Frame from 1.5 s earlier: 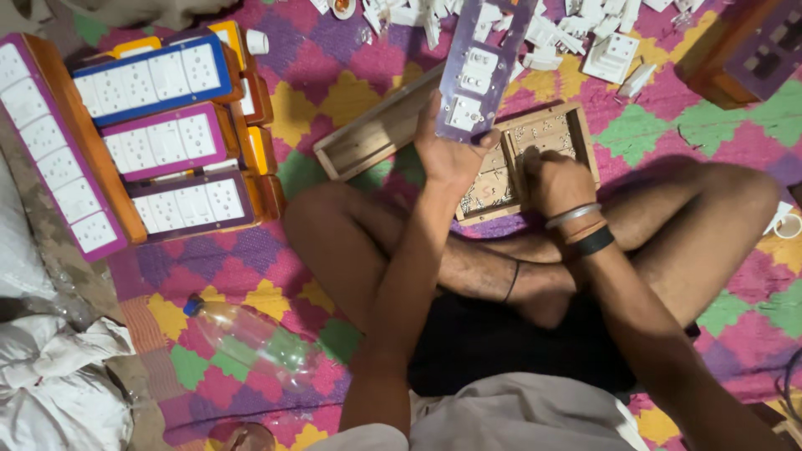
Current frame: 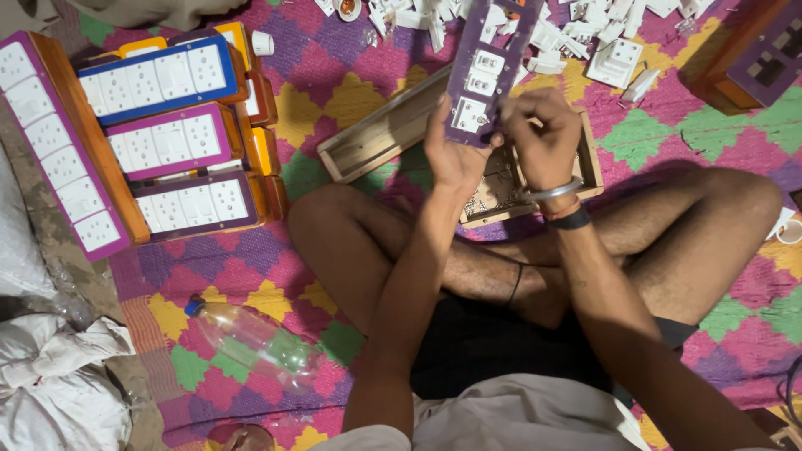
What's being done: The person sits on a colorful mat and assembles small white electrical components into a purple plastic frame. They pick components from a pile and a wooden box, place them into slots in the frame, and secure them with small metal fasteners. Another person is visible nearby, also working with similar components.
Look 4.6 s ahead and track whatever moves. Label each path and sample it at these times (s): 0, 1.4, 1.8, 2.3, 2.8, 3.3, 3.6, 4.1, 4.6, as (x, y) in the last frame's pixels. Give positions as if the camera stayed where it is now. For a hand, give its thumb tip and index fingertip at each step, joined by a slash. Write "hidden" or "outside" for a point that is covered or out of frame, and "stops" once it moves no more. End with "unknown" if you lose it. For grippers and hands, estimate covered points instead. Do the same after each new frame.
purple plastic switchboard frame: (490, 60) (502, 48) (503, 50) (524, 58) (523, 57) (529, 56) (536, 61) (536, 63) (515, 58)
left hand: (440, 97)/(478, 86) (450, 96)/(476, 85) (454, 95)/(481, 85) (479, 99)/(505, 83) (483, 101)/(503, 87) (490, 103)/(511, 92) (497, 101)/(519, 92) (499, 109)/(514, 85) (468, 101)/(488, 77)
right hand: (509, 111)/(505, 98) (532, 175)/(539, 170) (536, 176)/(541, 168) (516, 90)/(528, 87) (517, 81)/(521, 76) (516, 79)/(545, 67) (530, 75)/(556, 58) (536, 83)/(571, 54) (558, 94)/(581, 80)

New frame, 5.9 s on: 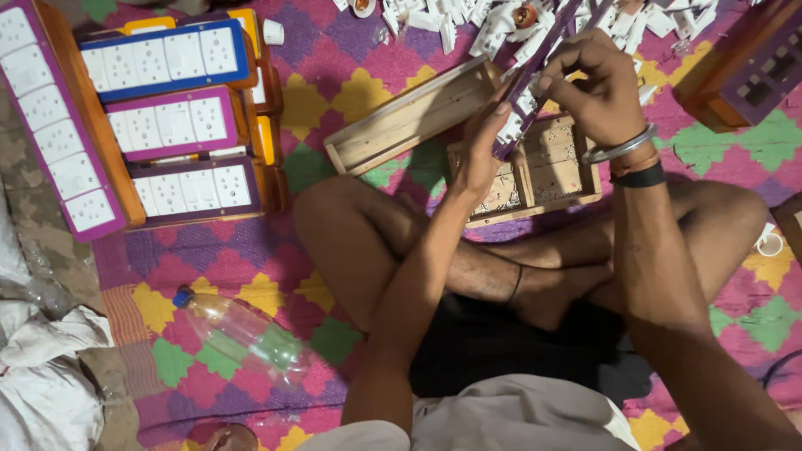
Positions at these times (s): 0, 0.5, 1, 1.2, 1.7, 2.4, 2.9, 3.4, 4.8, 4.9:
purple plastic switchboard frame: (541, 69) (541, 69) (537, 71) (541, 72) (541, 72) (543, 70) (558, 59) (569, 60) outside (446, 3)
left hand: (504, 107)/(514, 76) (503, 106)/(513, 74) (492, 107)/(512, 92) (503, 111)/(516, 86) (502, 108)/(515, 85) (505, 109)/(515, 86) (513, 111)/(524, 84) (517, 116)/(527, 82) (403, 64)/(356, 3) (406, 73)/(377, 4)
right hand: (545, 86)/(551, 83) (544, 75)/(548, 75) (534, 77)/(542, 81) (538, 69)/(551, 77) (538, 83)/(545, 79) (551, 66)/(560, 68) (557, 68)/(584, 63) (584, 56)/(597, 59) outside outside

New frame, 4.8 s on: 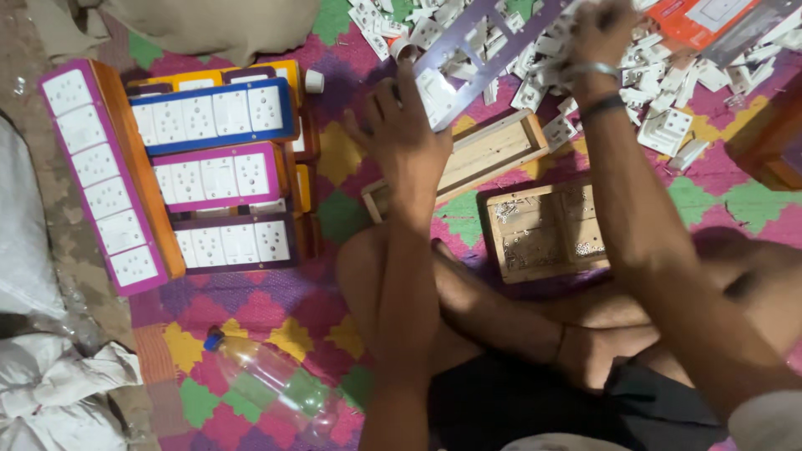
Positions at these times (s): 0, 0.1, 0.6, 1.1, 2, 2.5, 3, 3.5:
purple plastic switchboard frame: (476, 53) (491, 61) (550, 110) (561, 116) (548, 98) (552, 94) (554, 97) (555, 100)
small metal screw: hidden hidden hidden hidden hidden (539, 206) (547, 135) (537, 136)
left hand: (443, 115)/(401, 61) (445, 124)/(423, 63) (489, 165)/(487, 94) (508, 153)/(496, 93) (489, 153)/(478, 88) (492, 150)/(478, 83) (496, 158)/(482, 88) (493, 149)/(485, 87)
right hand: outside (642, 15)/(649, 26) (538, 115)/(560, 110) (552, 112)/(568, 104) (509, 250)/(510, 238) (540, 208)/(547, 211) (556, 141)/(550, 131) (546, 135)/(543, 131)

